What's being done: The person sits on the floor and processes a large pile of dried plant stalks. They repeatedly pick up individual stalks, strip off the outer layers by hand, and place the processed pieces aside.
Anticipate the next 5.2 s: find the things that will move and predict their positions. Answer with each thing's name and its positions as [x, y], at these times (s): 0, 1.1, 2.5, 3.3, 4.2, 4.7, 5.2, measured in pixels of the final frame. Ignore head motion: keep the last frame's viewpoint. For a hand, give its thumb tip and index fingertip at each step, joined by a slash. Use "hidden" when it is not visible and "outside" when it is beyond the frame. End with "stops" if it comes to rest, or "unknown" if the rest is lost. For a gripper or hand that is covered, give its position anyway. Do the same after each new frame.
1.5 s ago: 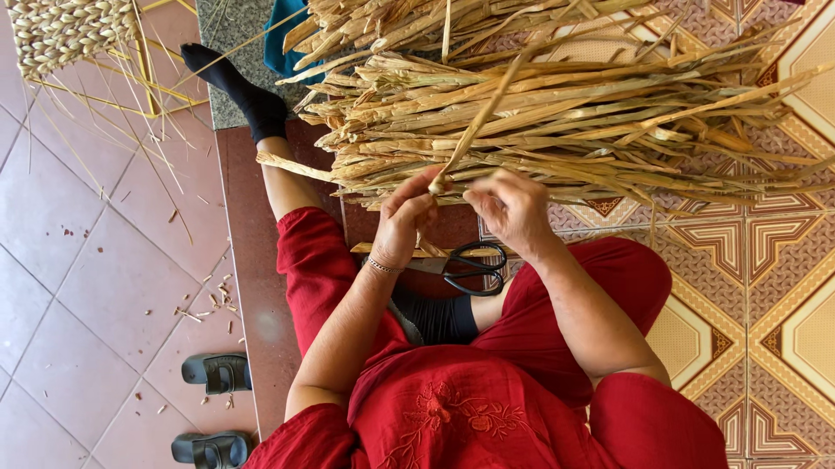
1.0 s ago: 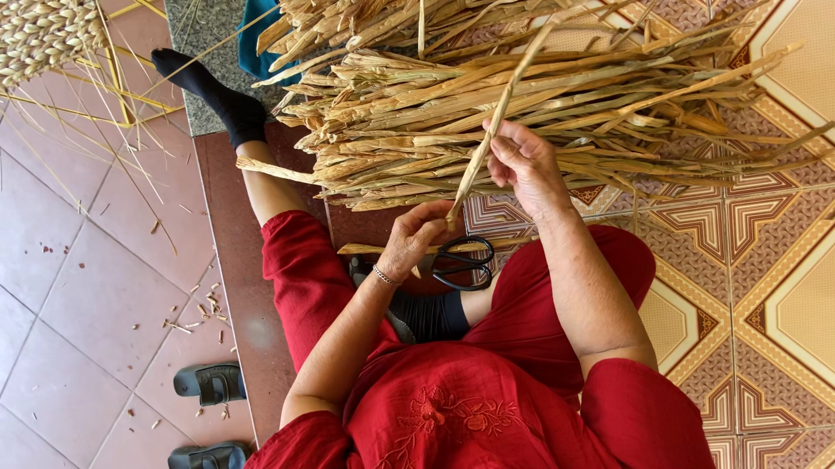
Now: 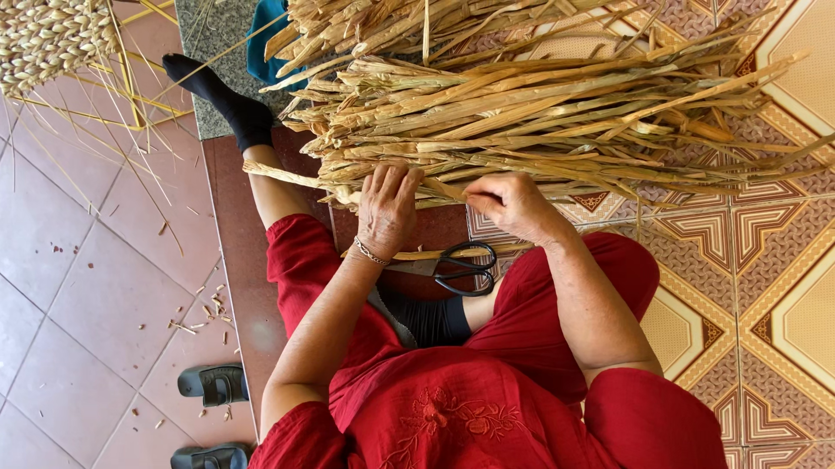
dried stalk with a knobby pale end: [457, 194] [462, 195] [498, 125] [545, 177] [585, 208] [575, 228] [561, 219]
left hand: [414, 186]/[421, 175] [447, 210]/[449, 211] [436, 179]/[439, 159] [538, 191]/[535, 213] [536, 260]/[532, 282] [492, 309]/[492, 328] [453, 308]/[460, 299]
right hand: [469, 197]/[466, 192] [474, 183]/[466, 182] [485, 163]/[499, 156] [603, 108]/[587, 138] [686, 129]/[668, 140] [699, 136]/[680, 143] [706, 129]/[682, 139]

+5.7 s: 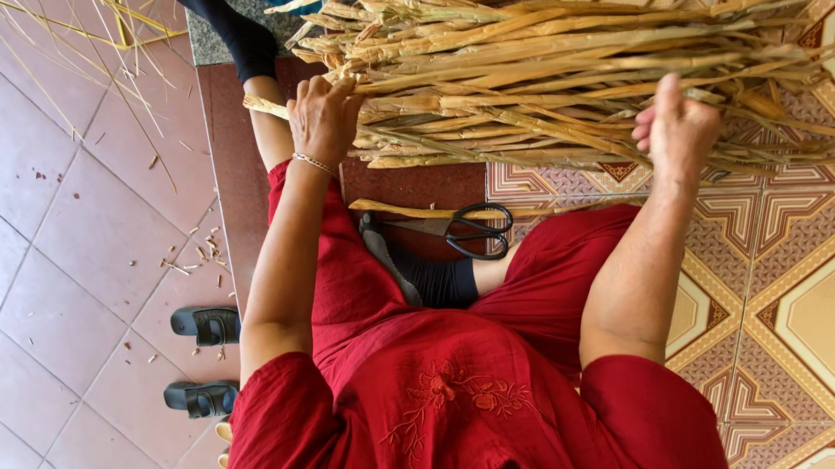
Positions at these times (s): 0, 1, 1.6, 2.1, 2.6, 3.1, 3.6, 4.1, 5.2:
flat golden dried stalk: [470, 214] [459, 211] [465, 148] [446, 172] [446, 187] [439, 191] [457, 168] [469, 185] [487, 182]
left hand: [361, 98]/[351, 80] [373, 194]/[378, 182] [380, 171]/[379, 172] [361, 184]/[354, 171] [360, 196]/[369, 175] [363, 192]/[368, 162] [400, 203]/[405, 193] [391, 174]/[386, 159] [441, 183]/[436, 170]
right hand: [670, 79]/[646, 112] [480, 223]/[480, 196] [444, 203]/[443, 197] [422, 186]/[412, 165] [432, 188]/[424, 185] [428, 191]/[424, 199] [444, 164]/[438, 162] [434, 180]/[433, 172] [457, 173]/[448, 163]

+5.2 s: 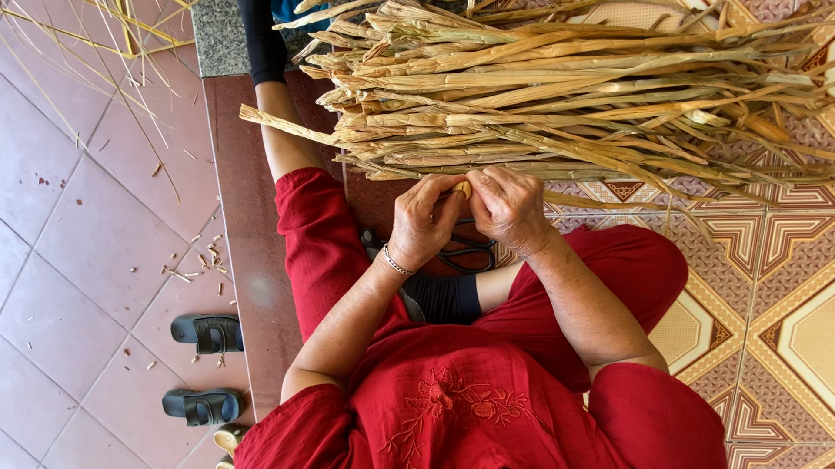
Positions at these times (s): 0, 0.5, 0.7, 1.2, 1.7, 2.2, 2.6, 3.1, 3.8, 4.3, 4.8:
flat golden dried stalk: [509, 191] [515, 183] [505, 176] [509, 175] [506, 181] [497, 178] [493, 186] [480, 168] [476, 179] [477, 179] [507, 169]
left hand: [461, 192]/[458, 179] [436, 196]/[438, 182] [417, 208]/[417, 202] [437, 187]/[439, 179] [445, 184]/[444, 161] [438, 184]/[445, 166] [432, 171]/[436, 157] [435, 178]/[440, 186] [461, 194]/[460, 173] [468, 187]/[466, 175] [436, 194]/[433, 187]
right hand: [476, 183]/[469, 172] [475, 184]/[485, 179] [496, 177]/[507, 173] [500, 181]/[496, 170] [497, 181]/[493, 170] [496, 174]/[493, 172] [485, 185]/[477, 186] [480, 170]/[474, 160] [482, 171]/[479, 169] [482, 176]/[479, 173] [515, 164]/[531, 162]

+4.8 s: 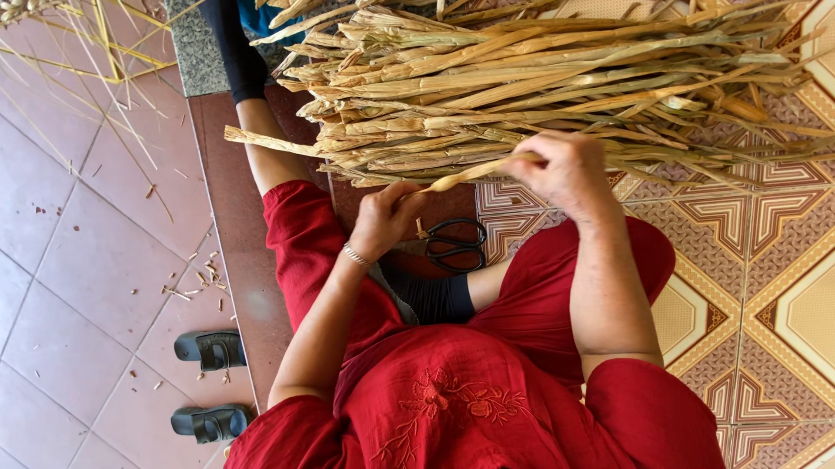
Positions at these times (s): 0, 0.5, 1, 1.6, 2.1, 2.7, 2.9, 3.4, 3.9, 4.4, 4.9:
flat golden dried stalk: [489, 168] [493, 157] [531, 106] [611, 126] [622, 159] [604, 151] [552, 114] hidden hidden hidden hidden
long dried stalk with a frayed pale end: [284, 146] [284, 146] [284, 146] [284, 146] [284, 146] [284, 146] [284, 146] [283, 147] [269, 164] [239, 199] [231, 221]
left hand: [422, 198]/[419, 191] [431, 227]/[434, 217] [519, 120]/[536, 139] [569, 171]/[565, 199] [561, 219]/[565, 242] [484, 206]/[491, 198] [419, 148]/[419, 143] [299, 130]/[290, 123] [290, 163]/[290, 160] [180, 240]/[177, 243] [215, 287]/[232, 289]
right hand: [496, 164]/[512, 160] [519, 123]/[503, 133] [546, 92]/[516, 106] [708, 27]/[697, 43] [733, 54]/[726, 64] [754, 84]/[720, 84] [721, 73]/[689, 67] [550, 90]/[558, 104] [451, 140]/[431, 86] [444, 144]/[433, 80] [335, 241]/[311, 211]

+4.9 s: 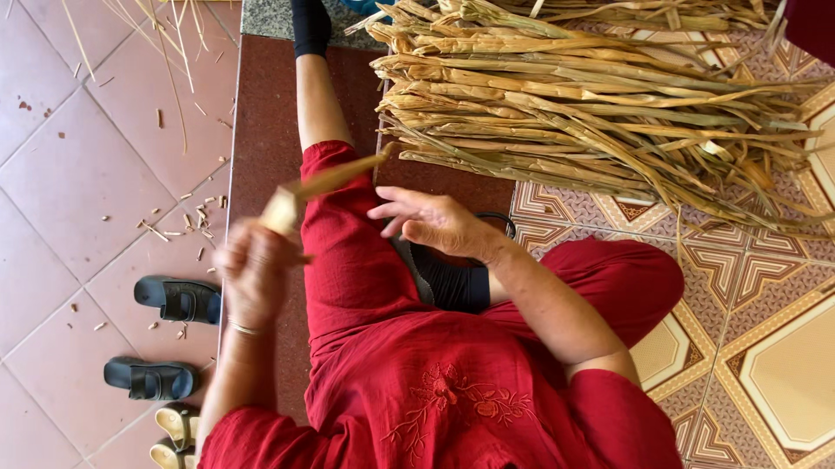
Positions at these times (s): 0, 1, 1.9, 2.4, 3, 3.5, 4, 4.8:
long dried stalk with a frayed pale end: [346, 172] [643, 179] hidden hidden hidden hidden hidden hidden
olive-brown dried stalk: hidden hidden hidden [534, 165] [544, 184] [550, 203] [552, 202] [553, 209]
left hand: [268, 235]/[281, 241] [405, 238]/[406, 234] [434, 138]/[442, 127] [446, 153]/[450, 144] [457, 187]/[463, 158] [452, 183]/[465, 167] [474, 200]/[474, 209] [470, 208]/[486, 187]
right hand: [409, 221]/[382, 184] [766, 121]/[745, 115] [535, 189]/[530, 176] [524, 180]/[526, 164] [523, 189]/[525, 172] [514, 195]/[514, 185] [520, 187]/[514, 182] [518, 205]/[515, 202]

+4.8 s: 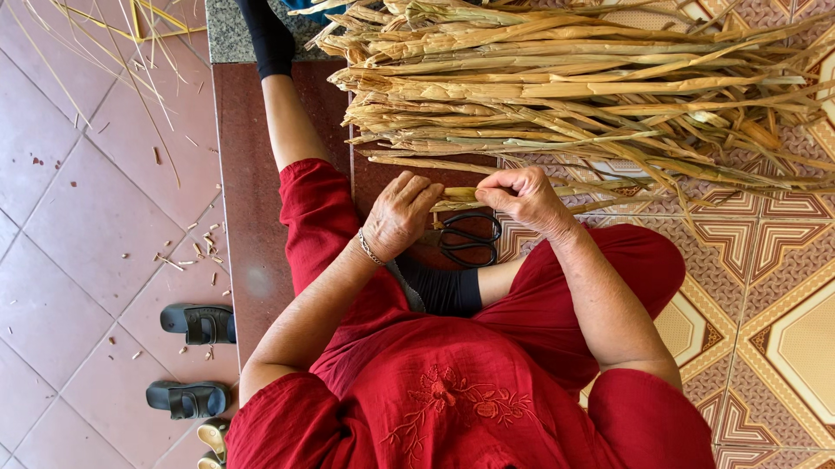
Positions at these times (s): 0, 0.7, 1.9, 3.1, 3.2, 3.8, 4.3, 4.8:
olive-brown dried stalk: [515, 194] [519, 191] [508, 201] [485, 195] stops
wide tan dried stalk: hidden hidden hidden [462, 159] [471, 156] [479, 159] [496, 165] [502, 173]
left hand: [429, 205]/[439, 183] [463, 203]/[470, 185] [433, 207]/[431, 205] [399, 143]/[408, 129] [419, 160]/[420, 159] [442, 153]/[441, 132] [467, 174]/[470, 179] [496, 195]/[498, 155]
right hand: [479, 195]/[476, 193] [484, 184]/[483, 183] [471, 206]/[476, 207] [479, 173]/[481, 169] [490, 163]/[489, 161] [492, 170]/[485, 165] [518, 156]/[510, 142] [513, 157]/[511, 140]

